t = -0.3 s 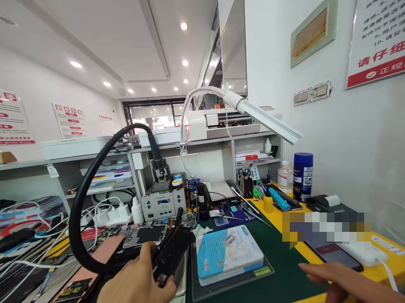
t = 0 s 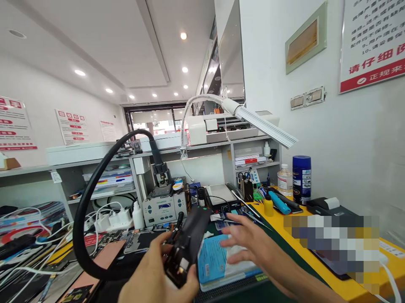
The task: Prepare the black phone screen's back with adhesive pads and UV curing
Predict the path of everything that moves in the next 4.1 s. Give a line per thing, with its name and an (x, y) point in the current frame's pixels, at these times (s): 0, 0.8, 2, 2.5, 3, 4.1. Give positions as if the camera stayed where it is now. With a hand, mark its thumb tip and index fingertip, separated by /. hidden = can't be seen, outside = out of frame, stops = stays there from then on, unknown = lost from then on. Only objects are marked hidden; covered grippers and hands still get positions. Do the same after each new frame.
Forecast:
black phone screen: (188, 244) (210, 219) (197, 215) (197, 215) (197, 215) (200, 217)
left hand: (189, 260)/(174, 234) (194, 205)/(222, 217) (192, 225)/(202, 211) (195, 219)/(207, 214) (196, 219)/(208, 214) (201, 219)/(205, 219)
right hand: (234, 224)/(226, 217) (203, 185)/(195, 193) (203, 217)/(204, 221) (203, 216)/(206, 222) (204, 217)/(208, 224) (205, 217)/(210, 225)

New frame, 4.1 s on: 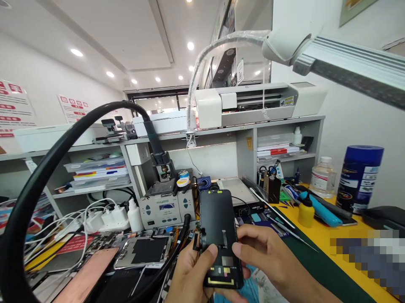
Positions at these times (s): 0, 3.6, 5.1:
black phone screen: (220, 238) (229, 253) (236, 277)
left hand: (220, 242)/(225, 237) (217, 260)/(229, 239) unknown
right hand: (231, 247)/(238, 259) (259, 239)/(248, 234) (247, 230)/(254, 256)

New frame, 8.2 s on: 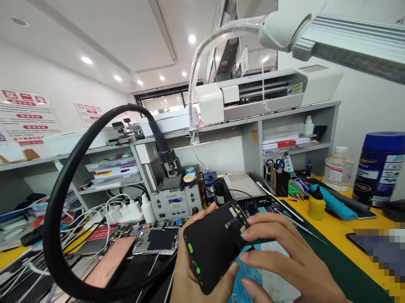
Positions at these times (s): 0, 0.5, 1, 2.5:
black phone screen: (215, 244) (216, 251) (222, 259) (212, 232)
right hand: (258, 263)/(248, 263) (264, 261)/(249, 268) (251, 256)/(242, 262) (265, 207)/(264, 206)

